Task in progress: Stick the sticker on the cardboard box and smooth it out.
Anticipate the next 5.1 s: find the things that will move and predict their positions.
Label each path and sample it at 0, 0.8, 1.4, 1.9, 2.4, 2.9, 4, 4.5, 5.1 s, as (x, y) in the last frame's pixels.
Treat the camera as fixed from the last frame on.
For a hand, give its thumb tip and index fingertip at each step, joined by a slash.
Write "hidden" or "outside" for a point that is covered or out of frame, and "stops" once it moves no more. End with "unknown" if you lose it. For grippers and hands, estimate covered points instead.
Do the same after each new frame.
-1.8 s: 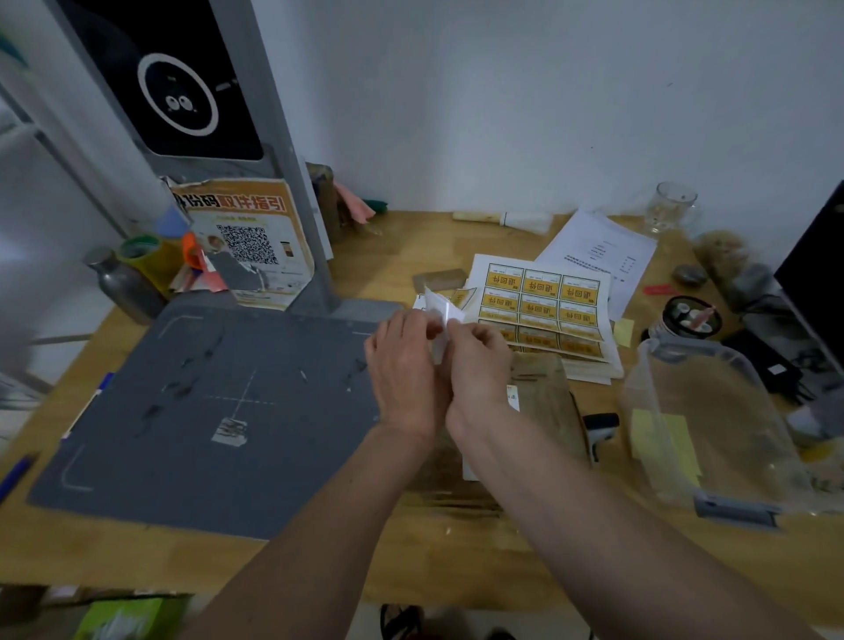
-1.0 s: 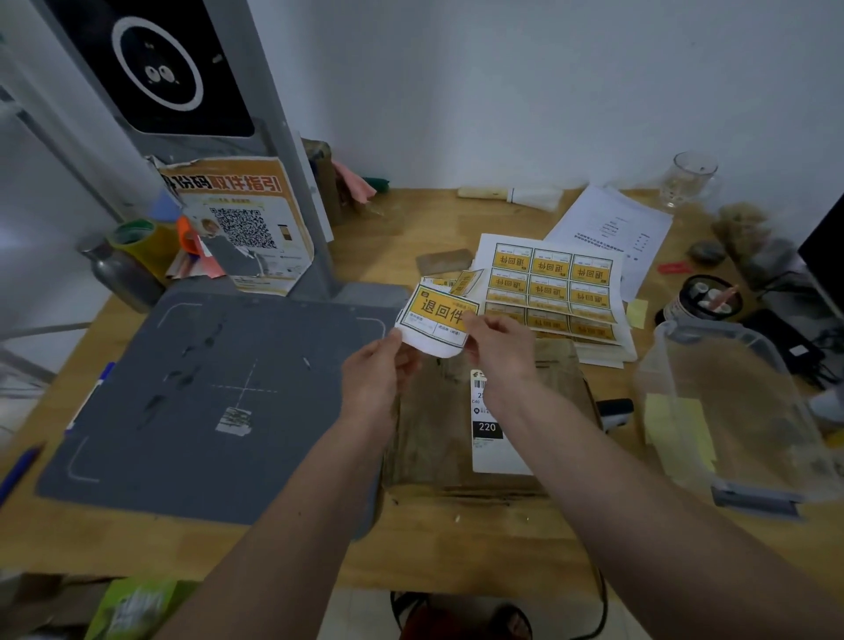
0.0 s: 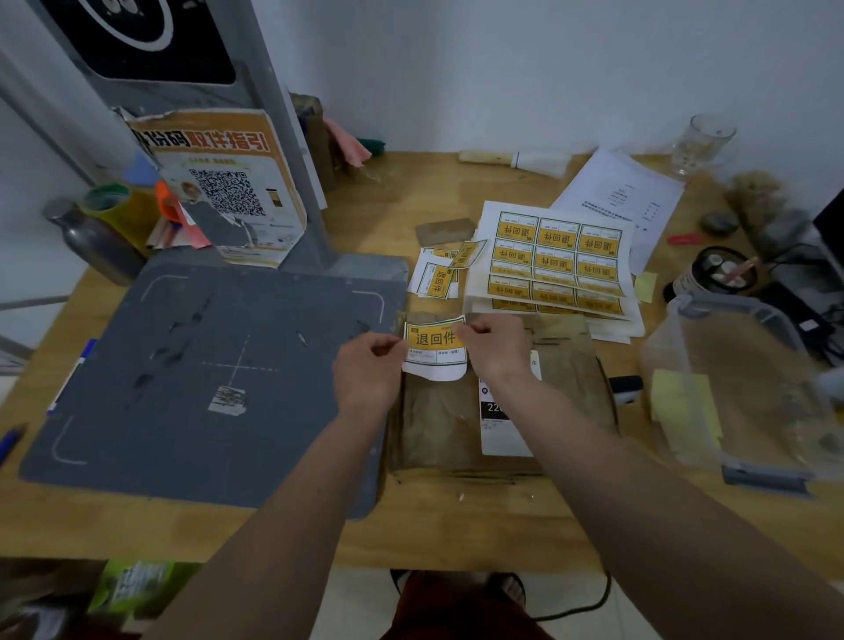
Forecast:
left hand: (402, 340)/(400, 339) (406, 341)/(402, 340) (419, 348)/(397, 333) (403, 340)/(374, 317) (407, 352)/(406, 317) (407, 356)/(405, 318) (434, 402)/(393, 351) (436, 362)/(418, 316) (416, 356)/(397, 361)
right hand: (457, 325)/(467, 350) (451, 330)/(467, 349) (441, 343)/(462, 354) (473, 331)/(488, 320) (429, 384)/(438, 334) (445, 373)/(451, 333) (446, 390)/(439, 347) (446, 378)/(444, 332) (538, 345)/(555, 319)

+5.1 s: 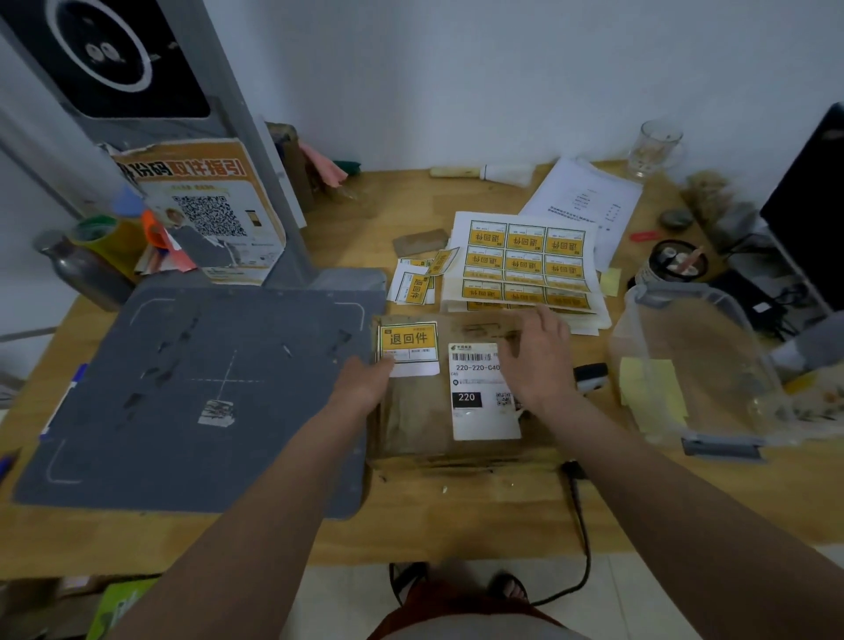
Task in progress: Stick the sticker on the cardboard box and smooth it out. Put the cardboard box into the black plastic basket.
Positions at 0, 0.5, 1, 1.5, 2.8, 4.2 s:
yellow and white sticker: (409, 348) (409, 348) (391, 203) (420, 207) hidden hidden
taped cardboard box: (464, 387) (476, 391) (501, 267) (533, 285) hidden hidden
left hand: (390, 354)/(374, 362) (395, 369)/(405, 400) (358, 232)/(400, 264) (393, 250)/(427, 287) unknown
right hand: (502, 337)/(517, 312) (544, 356)/(546, 395) (617, 244)/(613, 250) (653, 278)/(651, 237) unknown

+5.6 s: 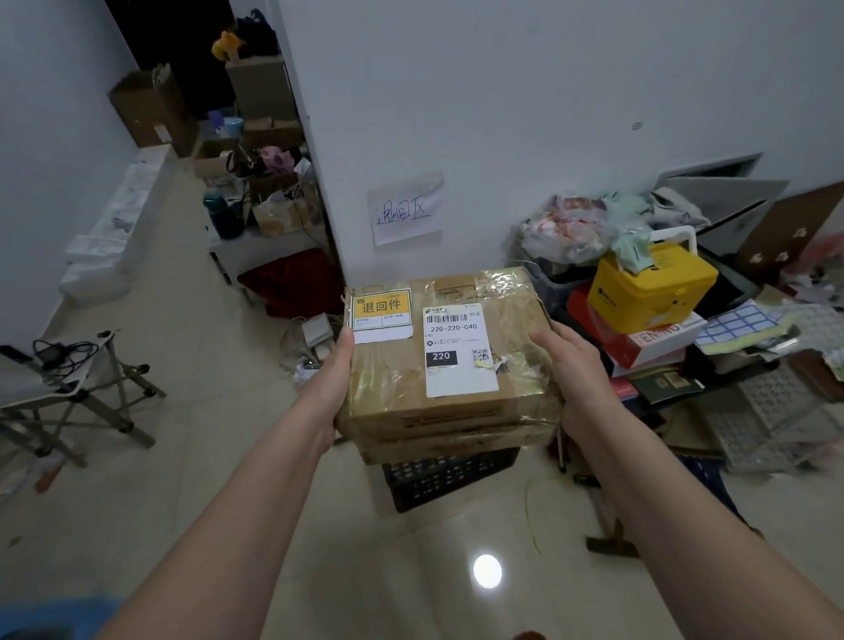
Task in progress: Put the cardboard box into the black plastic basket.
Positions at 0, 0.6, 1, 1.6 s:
yellow and white sticker: (381, 315) (421, 250) (415, 293) (417, 379)
taped cardboard box: (446, 362) (468, 271) (451, 304) (444, 387)
left hand: (347, 327)/(382, 341) (403, 263)/(423, 274) (404, 296)/(404, 316) (411, 379)/(412, 397)
right hand: (527, 333)/(524, 318) (517, 254)/(512, 241) (491, 291)/(485, 283) (474, 374)/(470, 373)

